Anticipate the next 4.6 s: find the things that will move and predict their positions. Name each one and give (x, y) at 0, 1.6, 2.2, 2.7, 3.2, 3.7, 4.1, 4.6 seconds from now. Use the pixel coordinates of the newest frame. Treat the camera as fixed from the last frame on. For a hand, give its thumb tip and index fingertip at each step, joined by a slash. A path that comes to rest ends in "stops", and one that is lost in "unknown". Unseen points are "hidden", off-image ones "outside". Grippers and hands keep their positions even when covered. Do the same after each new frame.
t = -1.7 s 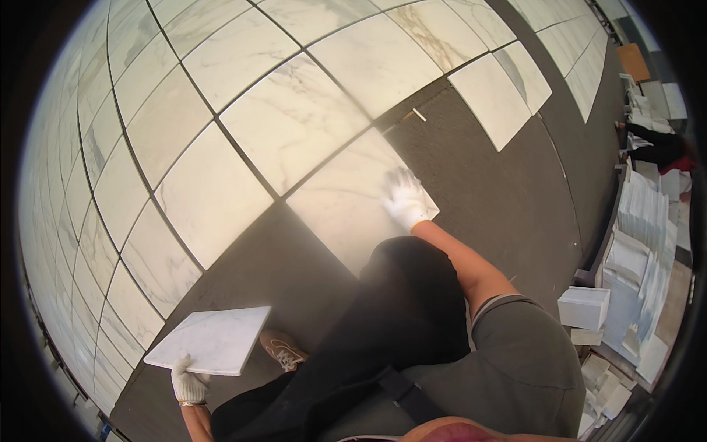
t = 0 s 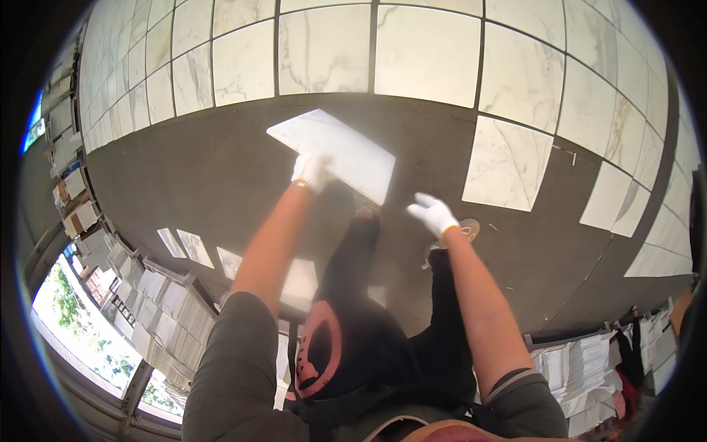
white marble tile with a diagonal grey vein: (335, 152) (333, 264) (319, 196) (322, 145) (329, 140) stops
left hand: (330, 155)/(330, 151) (265, 240)/(277, 232) (274, 182)/(280, 179) (289, 143)/(289, 140) (297, 139)/(297, 137) (293, 138)/(291, 138) (292, 135)/(290, 138) (277, 138)/(278, 138)
right hand: (412, 209)/(418, 197) (423, 255)/(419, 242) (381, 202)/(387, 201) (365, 147)/(373, 150) (372, 143)/(380, 149) (369, 144)/(383, 148) stops

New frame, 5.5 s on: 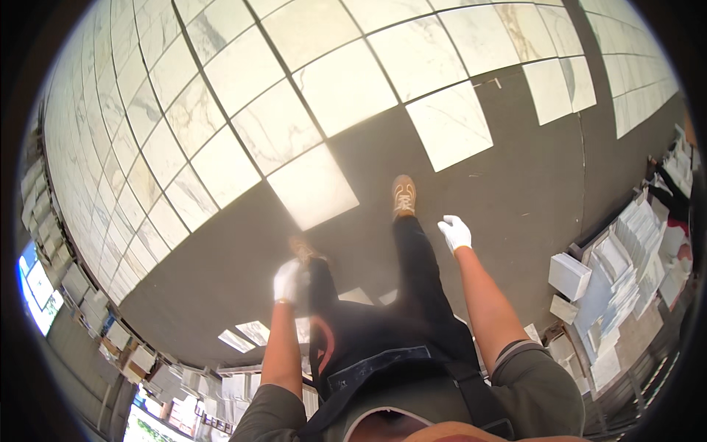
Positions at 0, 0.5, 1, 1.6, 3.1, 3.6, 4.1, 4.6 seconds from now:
left hand: (302, 263)/(300, 257) (322, 178)/(329, 178) (335, 132)/(338, 133) (394, 80)/(378, 82) (431, 58)/(418, 58) (471, 52)/(455, 50) (470, 51)/(454, 47) (466, 51)/(448, 50)
right hand: (440, 224)/(447, 218) (500, 234)/(503, 227) (514, 132)/(512, 131) (447, 54)/(452, 51) (484, 46)/(484, 39) (505, 40)/(504, 33) (508, 38)/(505, 33) (504, 40)/(499, 35)

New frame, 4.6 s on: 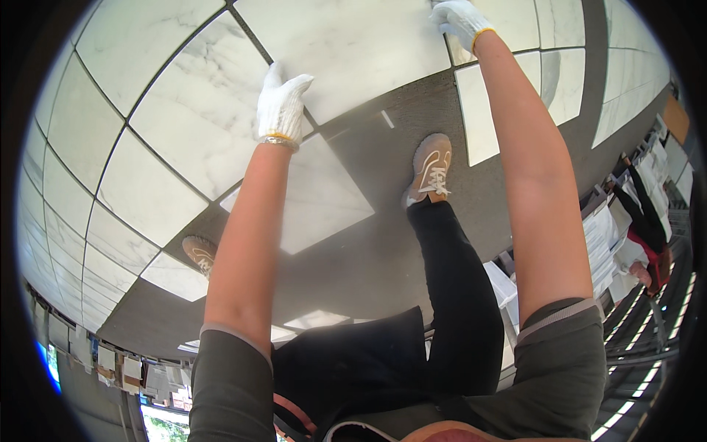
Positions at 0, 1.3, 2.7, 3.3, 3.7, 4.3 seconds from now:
white marble tile with thin branching veins: (310, 197) (310, 197) (290, 203) stops
left hand: (307, 76)/(280, 66) (270, 277)/(258, 260) (266, 222)/(244, 210) (229, 278)/(231, 262) (243, 373)/(240, 360) (212, 400)/(208, 383)
right hand: (426, 11)/outside (367, 220)/(372, 191) (341, 182)/(357, 157) (341, 258)/(350, 227) (343, 315)/(351, 274) outside/(363, 433)

